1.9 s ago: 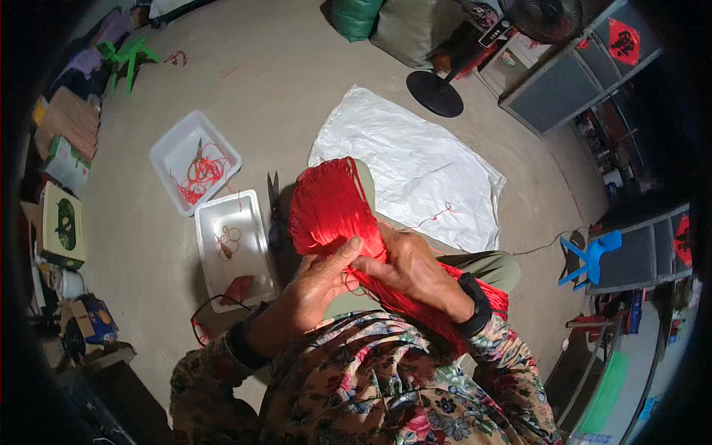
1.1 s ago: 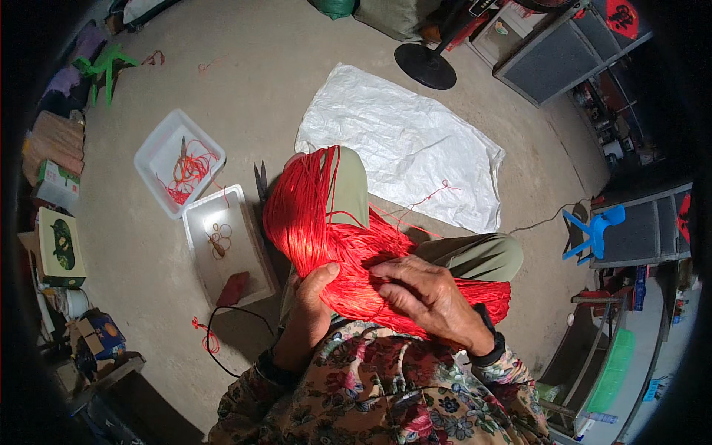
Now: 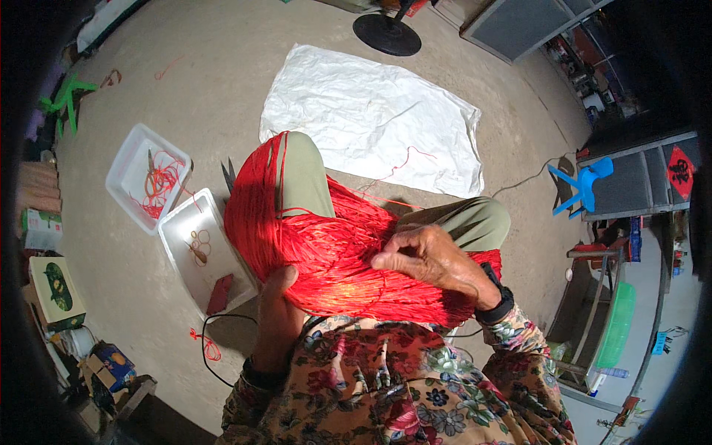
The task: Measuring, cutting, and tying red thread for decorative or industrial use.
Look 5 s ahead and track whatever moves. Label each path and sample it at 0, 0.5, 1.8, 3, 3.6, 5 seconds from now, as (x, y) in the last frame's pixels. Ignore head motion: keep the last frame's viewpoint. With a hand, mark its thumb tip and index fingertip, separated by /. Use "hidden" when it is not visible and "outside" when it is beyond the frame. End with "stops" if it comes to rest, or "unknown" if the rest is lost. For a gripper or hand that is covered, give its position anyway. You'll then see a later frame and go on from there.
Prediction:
large skein of red thread: (339, 265) (325, 256) (289, 260) (279, 255) (285, 252) (296, 260)
left hand: (296, 273)/(305, 247) (291, 279)/(295, 231) (238, 269)/(239, 260) (248, 236)/(252, 232) (262, 227)/(261, 226) (272, 270)/(264, 262)
right hand: (380, 263)/(392, 262) (451, 190)/(435, 199) (466, 300)/(407, 266) (540, 139)/(484, 96) (585, 139)/(519, 126) (280, 214)/(281, 218)

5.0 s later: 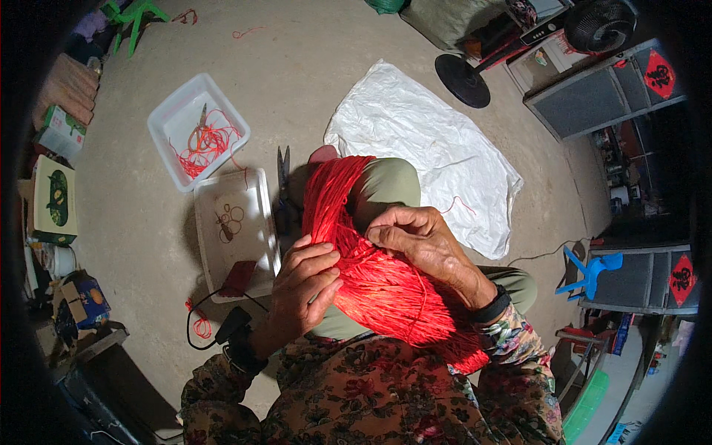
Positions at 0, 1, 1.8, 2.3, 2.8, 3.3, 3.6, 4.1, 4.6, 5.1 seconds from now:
large skein of red thread: (374, 283) (375, 287) (377, 278) (380, 276) (381, 278) (376, 282) (374, 283) (378, 280) (383, 276) (390, 275)
left hand: (338, 283)/(338, 274) (344, 267)/(344, 261) (343, 281)/(347, 273) (356, 257)/(353, 244) (349, 251)/(344, 248) (344, 249)/(338, 245) (346, 250)/(341, 245) (348, 247)/(343, 241) (356, 266)/(352, 253) (363, 263)/(370, 252)
right hand: (375, 236)/(372, 238) (370, 214)/(364, 219) (399, 171)/(387, 174) (398, 166)/(388, 172) (394, 172)/(386, 174) (386, 256)/(383, 245) (384, 251)/(386, 243) (385, 242)/(393, 236) (400, 224)/(404, 228) (415, 210)/(415, 218)

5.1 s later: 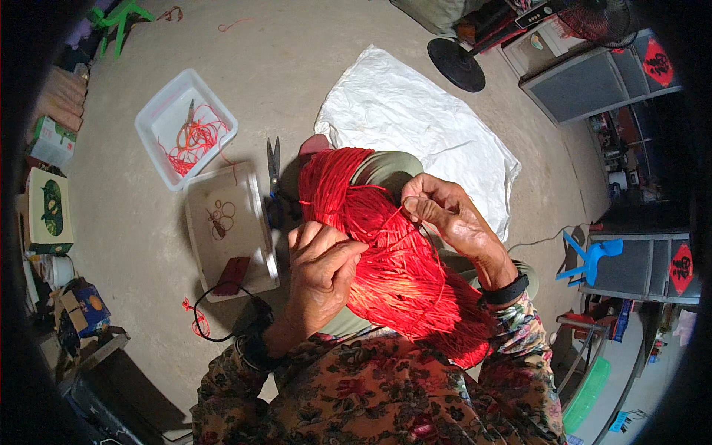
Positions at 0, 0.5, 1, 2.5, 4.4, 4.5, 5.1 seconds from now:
left hand: (355, 258)/(362, 247) (371, 246)/(366, 240) (366, 253)/(362, 250) (362, 275)/(367, 268) (317, 230)/(320, 222) (316, 229)/(318, 223) (319, 229)/(320, 229)
right hand: (408, 201)/(409, 209) (410, 202)/(408, 207) (409, 207)/(407, 211) (415, 218)/(405, 211) stops

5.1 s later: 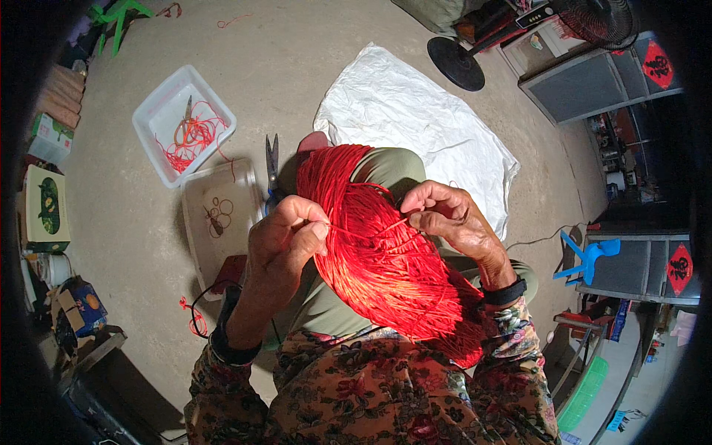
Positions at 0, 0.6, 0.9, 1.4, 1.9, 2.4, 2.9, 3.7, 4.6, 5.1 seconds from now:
left hand: (320, 226)/(322, 227) (328, 218)/(334, 225) (312, 207)/(321, 215) (314, 205)/(317, 214) (321, 161)/(326, 179) (325, 133)/(335, 150) (333, 160)/(326, 140) (377, 211)/(378, 210) (378, 212)/(377, 213) (371, 211)/(369, 210)
right hand: (416, 219)/(407, 209) (417, 216)/(408, 203) (415, 219)/(403, 206) (421, 209)/(411, 193) (406, 219)/(400, 214) (392, 220)/(390, 209) (391, 209)/(391, 211) (394, 216)/(391, 211) (394, 215)/(391, 211) (397, 216)/(398, 213)

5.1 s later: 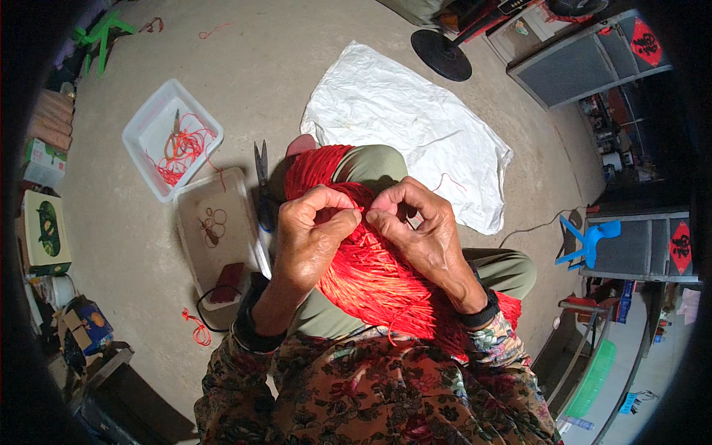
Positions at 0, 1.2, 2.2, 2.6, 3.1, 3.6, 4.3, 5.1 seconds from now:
left hand: (352, 212)/(350, 212) (351, 221)/(350, 222) (343, 218)/(347, 221) (348, 217)/(352, 223) (350, 224)/(353, 224) (348, 223)/(351, 225) (344, 221)/(346, 225) (350, 228)/(347, 230)
right hand: (378, 216)/(380, 213) (383, 211)/(387, 208) (377, 219)/(368, 207) (369, 220)/(371, 219) (370, 219)/(374, 217) (370, 219)/(372, 218) (369, 229)/(371, 220) (371, 229)/(373, 221)

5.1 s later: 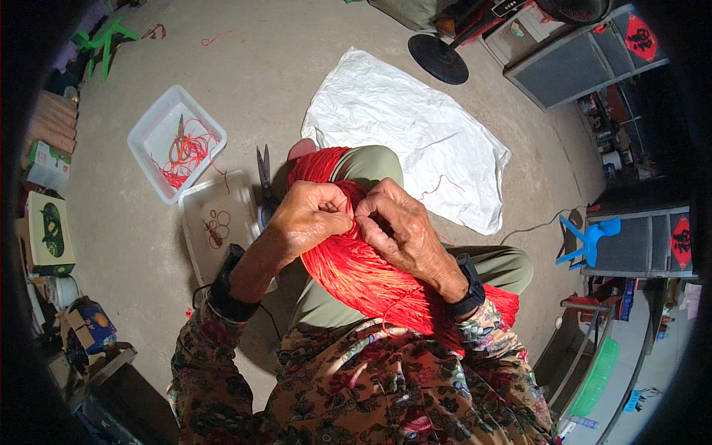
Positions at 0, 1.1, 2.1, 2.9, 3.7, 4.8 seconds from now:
large skein of red thread: (360, 267) (369, 267) (366, 274) (359, 268) (332, 243) (318, 209)
left hand: (348, 223)/(345, 224) (342, 227)/(343, 222) (355, 225)/(349, 225) (349, 212)/(353, 215) (216, 264)/(213, 260) (282, 212)/(281, 217)
right hand: (367, 222)/(369, 215) (365, 229)/(362, 220) (374, 229)/(374, 222) (369, 216)/(366, 212) (373, 217)/(374, 216) (361, 237)/(364, 228)

